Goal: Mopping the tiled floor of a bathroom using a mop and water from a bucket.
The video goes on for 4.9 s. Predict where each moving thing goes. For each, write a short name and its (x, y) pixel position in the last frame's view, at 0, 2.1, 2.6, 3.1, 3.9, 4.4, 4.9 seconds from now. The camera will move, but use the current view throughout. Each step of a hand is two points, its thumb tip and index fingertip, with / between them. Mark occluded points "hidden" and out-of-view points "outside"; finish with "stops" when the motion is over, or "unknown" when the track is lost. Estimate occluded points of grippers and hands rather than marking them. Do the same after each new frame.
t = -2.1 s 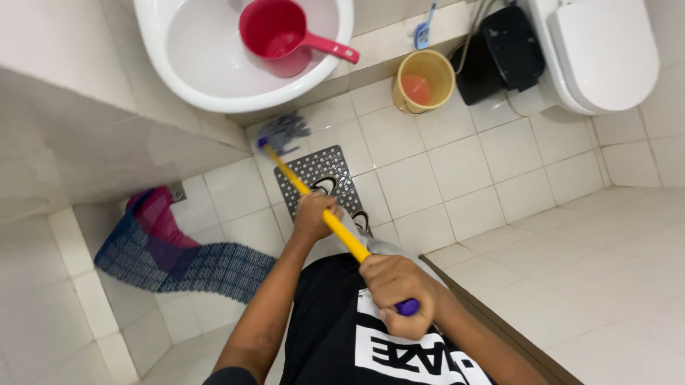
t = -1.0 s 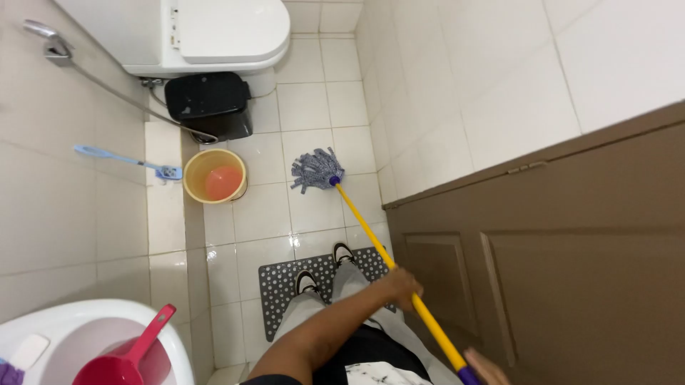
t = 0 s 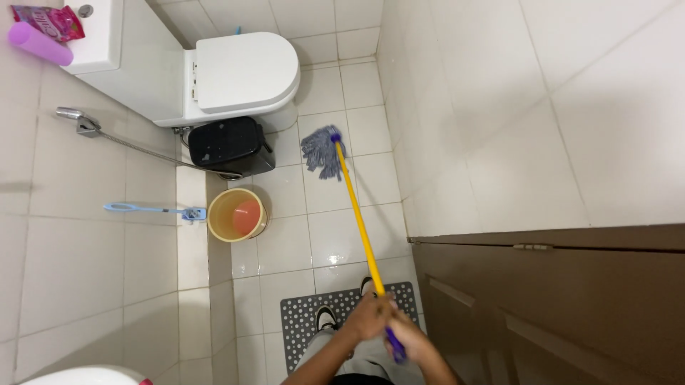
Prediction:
mop with yellow handle: (359, 219) (382, 222) hidden hidden (379, 276) (384, 267) (389, 259)
left hand: (391, 304)/(391, 294) (341, 342)/(343, 341) (340, 371)/(342, 370) (383, 340)/(387, 340) (369, 365)/(370, 366) (369, 383)/(372, 382) (382, 347)/(386, 345)
right hand: (386, 320)/(384, 317) (407, 320)/(404, 333) unknown

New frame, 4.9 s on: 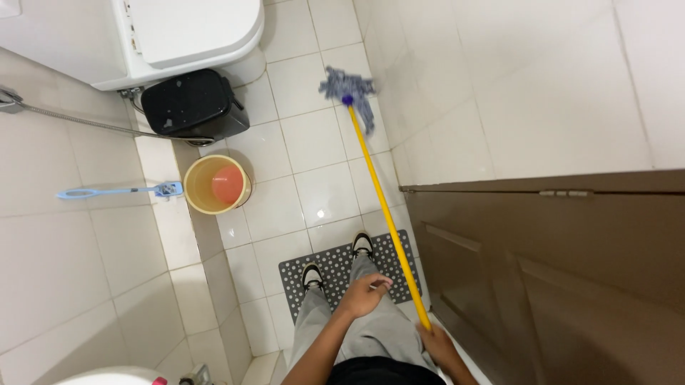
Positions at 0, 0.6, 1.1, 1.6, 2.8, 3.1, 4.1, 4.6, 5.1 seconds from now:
mop with yellow handle: (382, 200) (373, 161) (385, 208) (394, 246) (417, 318) (406, 293) (392, 244) (384, 214) (374, 182)
left hand: (387, 286)/(391, 284) (377, 290)/(382, 280) (368, 333)/(374, 329) (383, 308)/(386, 307) (355, 331)/(362, 329) (369, 332)/(375, 331) (386, 314)/(390, 307) (367, 327)/(370, 321) (366, 289)/(370, 284)
right hand: (418, 325)/(424, 333) (405, 266)/(408, 268) unknown

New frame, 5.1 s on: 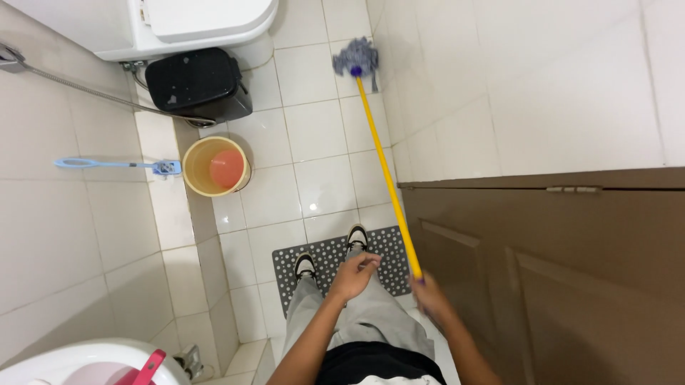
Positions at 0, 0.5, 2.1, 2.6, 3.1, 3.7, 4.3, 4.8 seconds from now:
mop with yellow handle: (383, 163) (372, 176) (353, 160) (352, 180) (350, 198) (339, 171) (360, 193) (376, 210)
left hand: (374, 263)/(378, 259) (377, 278)/(382, 274) (367, 260)/(369, 243) (359, 310)/(363, 302) (348, 275)/(351, 269) (349, 290)/(353, 278) (357, 321)/(362, 315) (381, 281)/(385, 275)
right hand: (410, 276)/(411, 282) (400, 298)/(402, 293) (404, 277)/(406, 267) unknown

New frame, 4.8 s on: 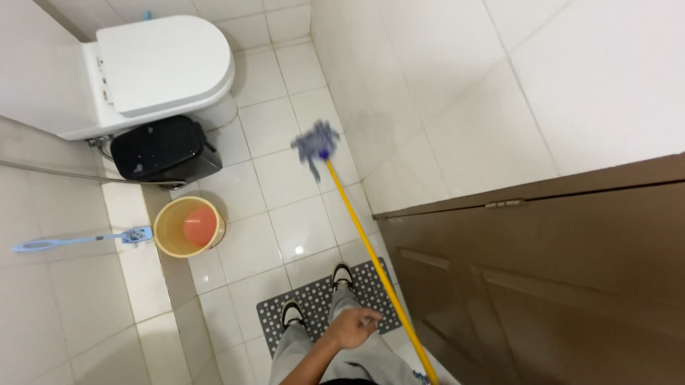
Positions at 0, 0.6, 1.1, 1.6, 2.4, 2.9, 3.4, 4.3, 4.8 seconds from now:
mop with yellow handle: (369, 249) (352, 149) hidden hidden (377, 240) (377, 235) (377, 229) (380, 255) (395, 311)
left hand: (377, 325)/(382, 318) (380, 289)/(378, 260) (366, 370)/(370, 356) outside/(436, 361) (411, 372)/(417, 356) outside/(429, 379) (407, 342)/(417, 321) (423, 372)/(434, 365) outside
right hand: (425, 353)/(424, 347) (391, 232)/(392, 229) unknown

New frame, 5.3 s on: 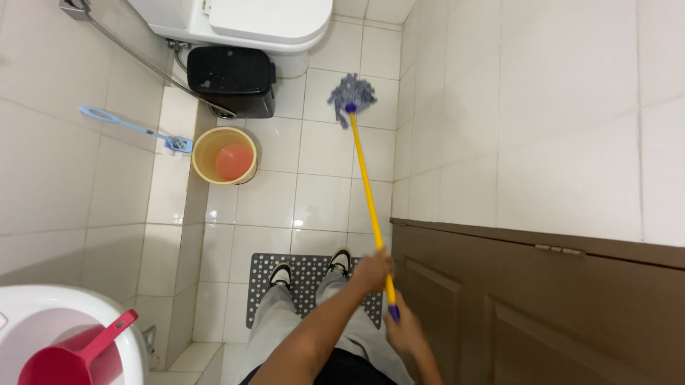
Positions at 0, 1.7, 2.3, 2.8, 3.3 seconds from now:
mop with yellow handle: (369, 198) (354, 231) (345, 181) (339, 188) (333, 194)
left hand: (385, 283)/(390, 274) (380, 327)/(382, 317) (372, 291)/(384, 277) (357, 370)/(369, 362) (364, 284)/(359, 293)
right hand: (386, 312)/(395, 290) (395, 363)/(395, 353) (376, 297)/(385, 289) unknown

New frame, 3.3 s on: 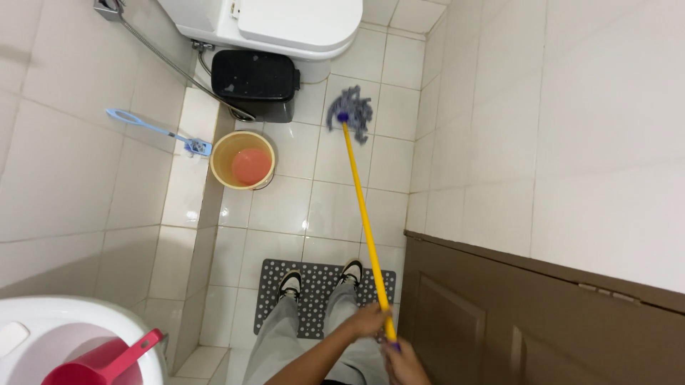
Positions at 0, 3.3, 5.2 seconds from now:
mop with yellow handle: (364, 214) (437, 275) (446, 243)
left hand: (392, 309)/(385, 317) (440, 375)/(433, 362) (467, 350)/(471, 341)
right hand: (384, 344)/(380, 343) outside (448, 348)/(444, 349)

